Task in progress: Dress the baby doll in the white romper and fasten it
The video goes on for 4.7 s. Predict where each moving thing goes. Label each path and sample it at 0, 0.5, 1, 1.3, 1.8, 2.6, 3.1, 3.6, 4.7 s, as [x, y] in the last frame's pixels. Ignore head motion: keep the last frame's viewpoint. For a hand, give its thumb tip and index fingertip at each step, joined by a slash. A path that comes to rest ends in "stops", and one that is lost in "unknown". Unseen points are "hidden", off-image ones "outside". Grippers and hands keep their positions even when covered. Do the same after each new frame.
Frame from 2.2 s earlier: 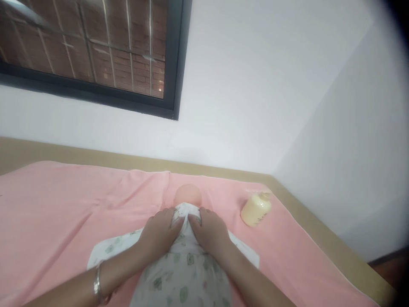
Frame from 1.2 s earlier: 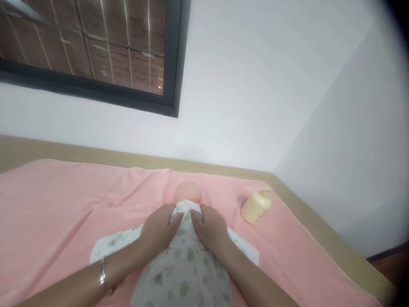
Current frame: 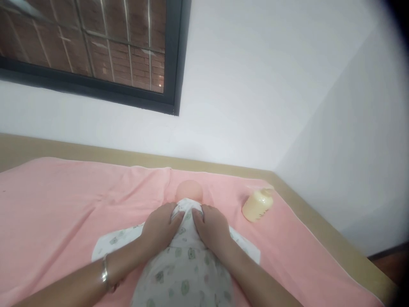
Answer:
left hand: [182, 211]/[178, 218] [181, 211]/[178, 218] [180, 220]/[181, 222] [180, 212]/[178, 220] [178, 217]/[175, 224] [176, 215]/[171, 226] [169, 224]/[170, 232] [173, 218]/[172, 224] [186, 209]/[181, 216]
right hand: [197, 210]/[200, 219] [194, 227]/[195, 219] [197, 209]/[200, 219] [198, 218]/[202, 229] [196, 210]/[201, 221] [196, 217]/[200, 224] [199, 211]/[200, 218] [199, 230]/[196, 218] [197, 210]/[200, 218]

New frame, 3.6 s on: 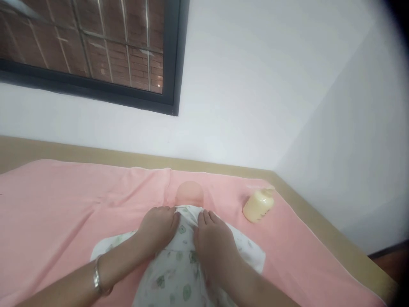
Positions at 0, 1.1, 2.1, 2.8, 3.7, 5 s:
baby doll in white patterned romper: [183, 250] [188, 249] [187, 249] [187, 250] [187, 249] [186, 242]
left hand: [173, 220]/[173, 226] [187, 210]/[181, 217] [184, 211]/[179, 220] [183, 211]/[180, 222] [181, 208]/[184, 216] unknown
right hand: [200, 232]/[197, 220] [197, 211]/[200, 219] [197, 209]/[201, 216] [197, 210]/[201, 217] [198, 210]/[202, 217] [198, 218]/[190, 204]

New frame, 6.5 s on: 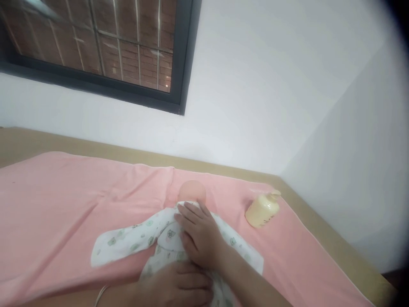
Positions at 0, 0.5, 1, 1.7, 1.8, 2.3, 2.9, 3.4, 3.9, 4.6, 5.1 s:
right hand: [185, 236]/[175, 216] [189, 234]/[179, 212] [187, 234]/[175, 221] [187, 233]/[176, 214] [186, 233]/[174, 219] [187, 233]/[177, 214] [186, 232]/[177, 212] [188, 231]/[181, 206] [188, 234]/[177, 215] [188, 232]/[182, 208] [185, 237]/[177, 215]

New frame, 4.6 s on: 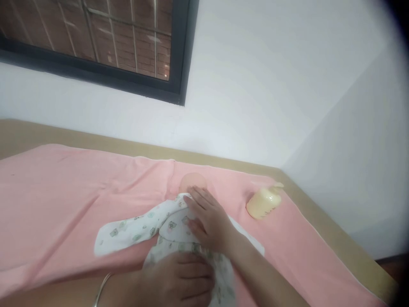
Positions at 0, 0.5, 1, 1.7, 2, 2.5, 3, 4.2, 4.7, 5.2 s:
baby doll in white patterned romper: [187, 240] [186, 241] [186, 240] [187, 241] [187, 241] [187, 241] [187, 241] [184, 231] [184, 232] [183, 222]
right hand: [189, 223]/[183, 200] [187, 228]/[178, 207] [188, 225]/[181, 204] [187, 226]/[181, 202] [187, 225]/[180, 204] [192, 223]/[181, 203] [189, 223]/[181, 201] [191, 216]/[185, 209] [193, 217]/[187, 213] [322, 176]/[307, 156]

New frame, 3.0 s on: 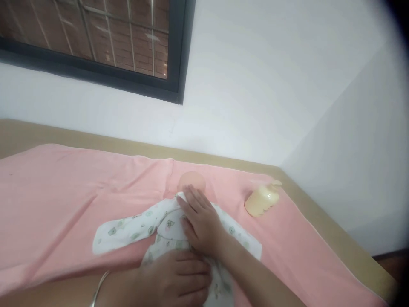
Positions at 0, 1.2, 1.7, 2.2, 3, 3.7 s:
baby doll in white patterned romper: [185, 240] [183, 229] [183, 230] [181, 221] stops
right hand: [186, 221]/[178, 199] [189, 214]/[183, 207] [191, 215]/[185, 211] [318, 173]/[304, 154] [281, 190]/[272, 183] [277, 185]/[268, 176]

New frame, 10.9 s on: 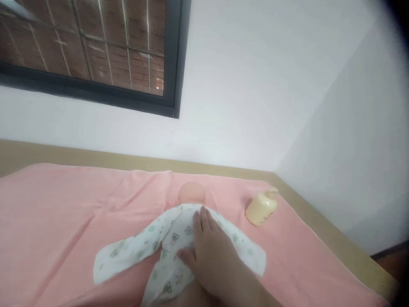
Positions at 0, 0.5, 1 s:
right hand: [181, 251]/[197, 212] [173, 243]/[173, 215] [209, 231]/[210, 236]

